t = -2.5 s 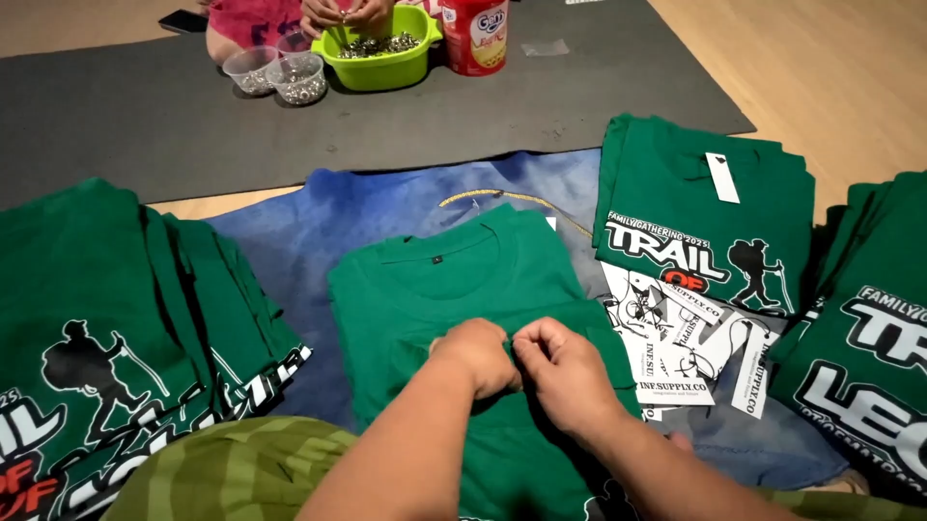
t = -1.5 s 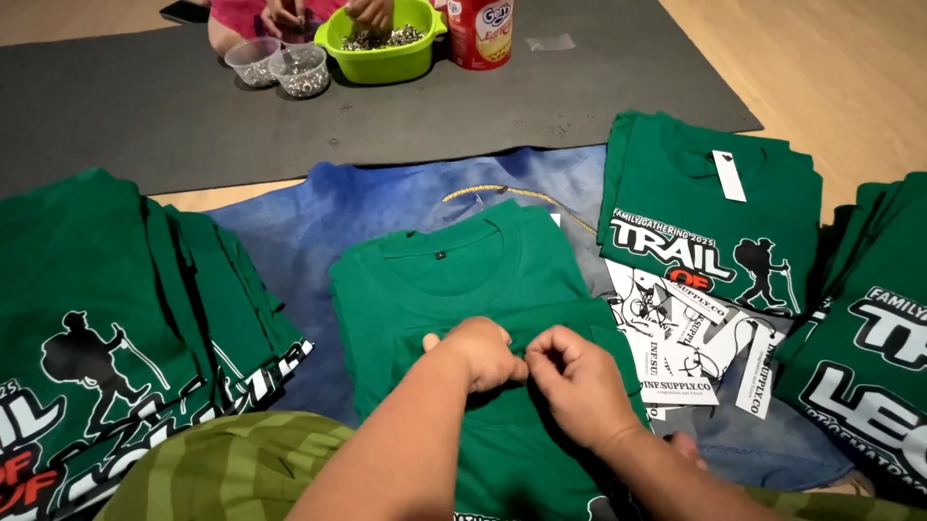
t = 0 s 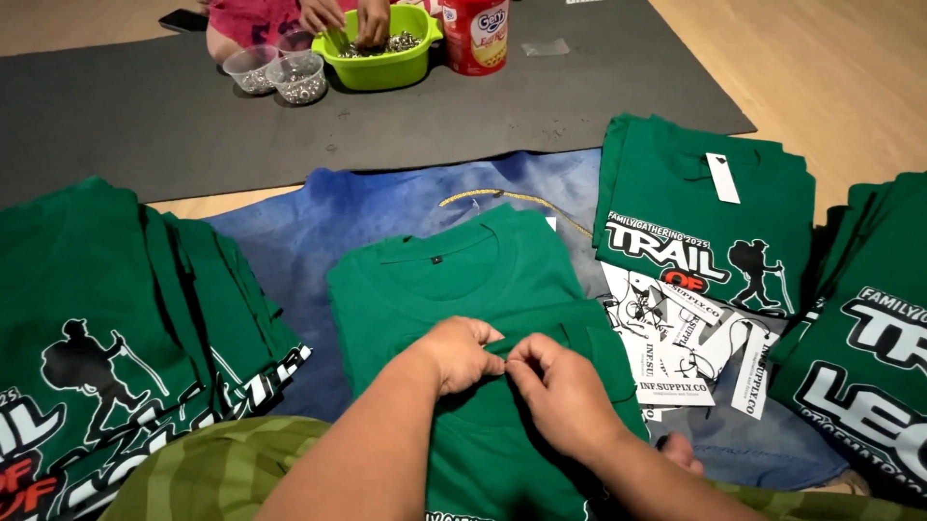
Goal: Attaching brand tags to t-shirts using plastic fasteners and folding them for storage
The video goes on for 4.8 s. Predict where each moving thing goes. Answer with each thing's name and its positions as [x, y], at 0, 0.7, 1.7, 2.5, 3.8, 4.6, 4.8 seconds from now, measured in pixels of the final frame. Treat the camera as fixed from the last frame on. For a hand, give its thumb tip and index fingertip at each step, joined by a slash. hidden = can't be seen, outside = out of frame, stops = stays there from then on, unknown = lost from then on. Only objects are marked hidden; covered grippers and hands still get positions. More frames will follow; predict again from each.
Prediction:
left hand: [493, 370]/[497, 346] [495, 363]/[498, 345] [494, 367]/[500, 346] [492, 371]/[498, 345] [488, 353]/[491, 359] [478, 327]/[488, 345] [445, 343]/[445, 340]

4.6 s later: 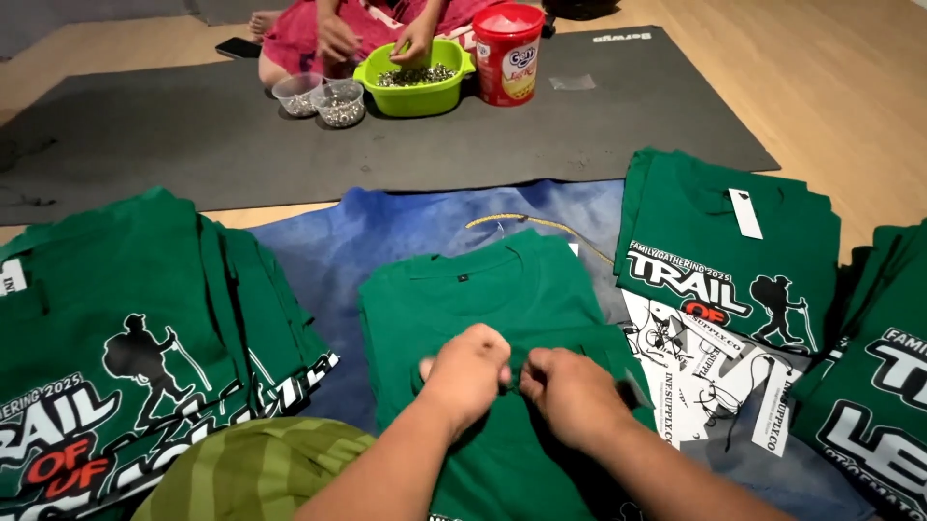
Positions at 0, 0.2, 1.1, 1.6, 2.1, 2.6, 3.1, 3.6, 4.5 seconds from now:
white brand tag with black string: [632, 391] [640, 384] [537, 388] [550, 390] [556, 421] [559, 426] [553, 418] [551, 418] [551, 387]
left hand: [500, 347]/[509, 365] [467, 360]/[467, 357] [436, 354]/[432, 358] [492, 384]/[454, 364] [482, 378]/[461, 371] [484, 372]/[471, 365] [470, 338]/[470, 338] [460, 389]/[439, 375] [515, 400]/[519, 422]
right hand: [529, 386]/[535, 387] [536, 385]/[537, 388] [541, 393]/[546, 396] [534, 415]/[560, 376] [553, 396]/[550, 365] [553, 400]/[547, 373] [549, 393]/[547, 365] [549, 393]/[545, 366] [527, 394]/[519, 386]

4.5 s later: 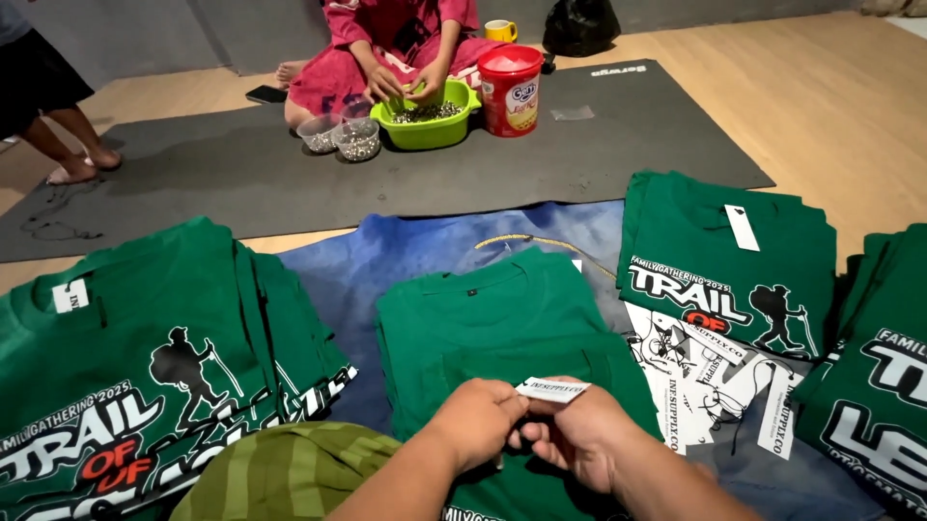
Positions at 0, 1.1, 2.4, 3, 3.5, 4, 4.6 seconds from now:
white brand tag with black string: [553, 391] [571, 360] [573, 362] [544, 413] [529, 414] [534, 438] [552, 459]
left hand: [519, 404]/[524, 424] [516, 389]/[512, 394] [540, 386]/[535, 348] [510, 407]/[522, 403] [515, 414]/[524, 406] [502, 431]/[517, 419] [508, 411]/[501, 417]
right hand: [531, 398]/[523, 391] [528, 407]/[521, 404] [557, 429]/[553, 424] [569, 391]/[565, 384] [575, 356]/[575, 346] [533, 396]/[530, 396] [527, 432]/[534, 424]

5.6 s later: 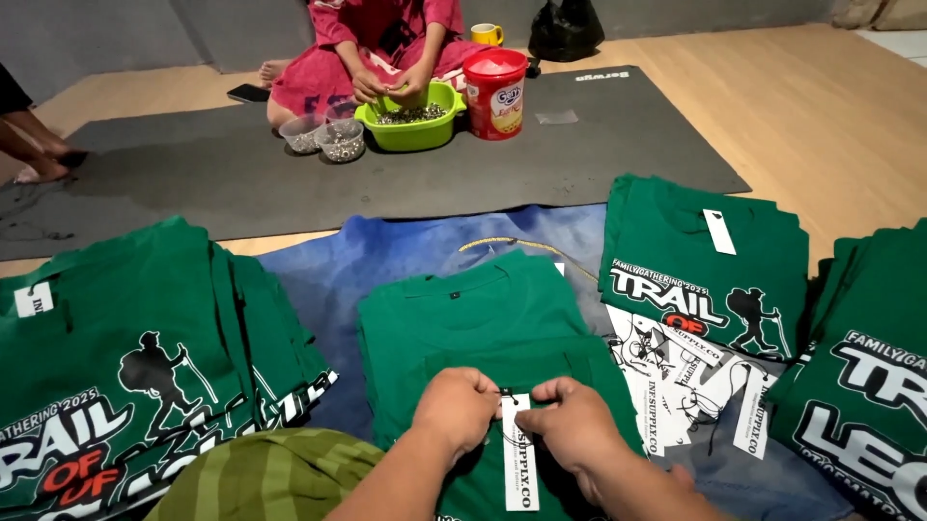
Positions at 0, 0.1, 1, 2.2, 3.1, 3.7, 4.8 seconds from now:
white brand tag with black string: [520, 452] [523, 451] [545, 415] [534, 452] [536, 411] [529, 395] [533, 403]
left hand: [489, 401]/[496, 408] [490, 402]/[496, 410] [471, 421]/[487, 418] [459, 410]/[462, 390] [498, 446]/[500, 451] [514, 440]/[513, 424] [454, 364]/[468, 350]
right hand: [523, 420]/[533, 402] [527, 417]/[532, 422] [539, 391]/[533, 407] [532, 424]/[536, 406] [546, 385]/[548, 391] [542, 385]/[541, 391] [598, 369]/[554, 335]

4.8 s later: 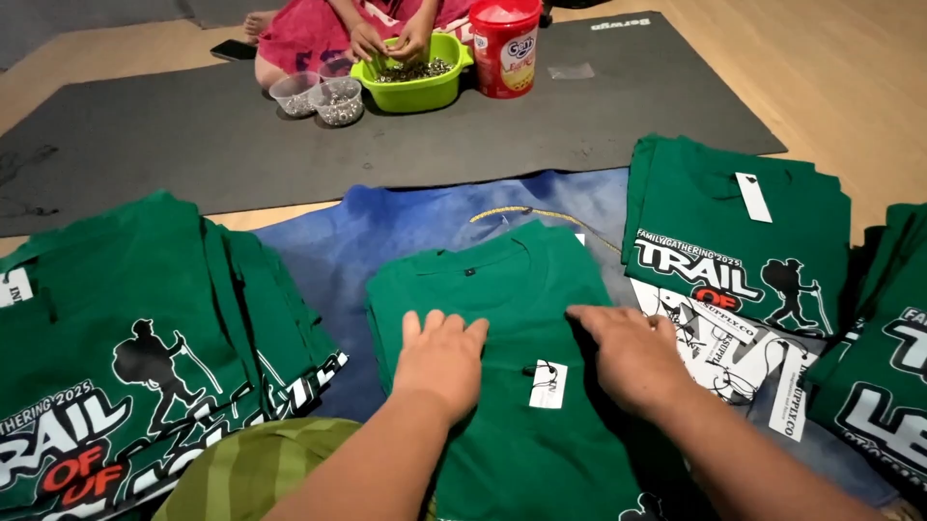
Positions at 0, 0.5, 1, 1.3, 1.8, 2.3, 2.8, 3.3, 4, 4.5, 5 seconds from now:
green printed t-shirt: [539, 434] [554, 433] [555, 420] [559, 413] [657, 355] [724, 233] [734, 251] stops
white brand tag with black string: [547, 385] [550, 380] [547, 337] [542, 339] [642, 255] [733, 169] [744, 195] stops
green printed t-shirt: [490, 295] [490, 295] [490, 295] [490, 295] [490, 295] [490, 295] [490, 295] [490, 295] [490, 295] [490, 295] [505, 354]
left hand: [463, 346]/[478, 329] [448, 374]/[442, 346] [455, 366]/[450, 374] [484, 381]/[473, 366] [602, 291]/[593, 256] [701, 184]/[665, 154] [588, 397]/[572, 333] [532, 420]/[540, 389] [524, 439]/[528, 404] [533, 418]/[519, 410] [480, 427]/[487, 397]
right hand: [618, 350]/[570, 313] [646, 376]/[635, 353] [645, 381]/[624, 355] [632, 398]/[620, 366] [727, 319]/[718, 276] [781, 217]/[831, 162] [585, 385]/[617, 326] [539, 405]/[523, 351] [545, 404]/[531, 363] [554, 402]/[532, 361] [555, 416]/[552, 394]

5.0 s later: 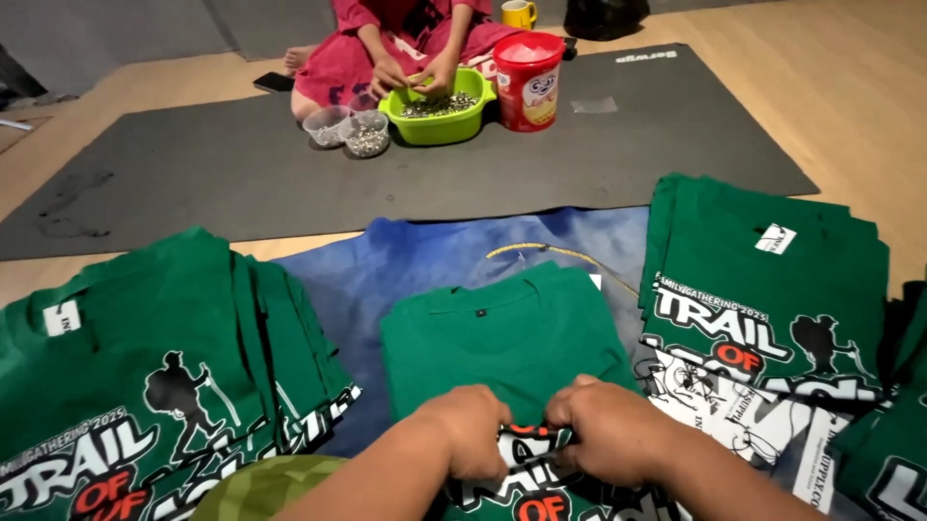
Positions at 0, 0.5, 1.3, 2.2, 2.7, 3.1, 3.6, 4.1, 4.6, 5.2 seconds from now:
green printed t-shirt: [514, 398] [521, 430] [529, 431] [532, 423] stops
black string fastener: hidden hidden hidden [695, 380] [621, 358] [547, 382] [559, 375] [529, 378] [536, 380] [545, 366]
left hand: [487, 474]/[496, 440] [530, 449]/[503, 451] [499, 381]/[499, 333] [498, 383]/[507, 335] [532, 398]/[540, 337] [541, 401]/[539, 402] [518, 385]/[522, 398] [525, 387]/[521, 399] [516, 383]/[518, 394] [513, 370]/[510, 350]
right hand: [566, 465]/[563, 440] [545, 472]/[564, 479] [582, 390]/[580, 348] [683, 399]/[696, 393] [624, 377]/[623, 373] [557, 385]/[552, 391] [604, 375]/[602, 370] [543, 392]/[513, 365] [553, 387]/[555, 397] [550, 368]/[557, 379]

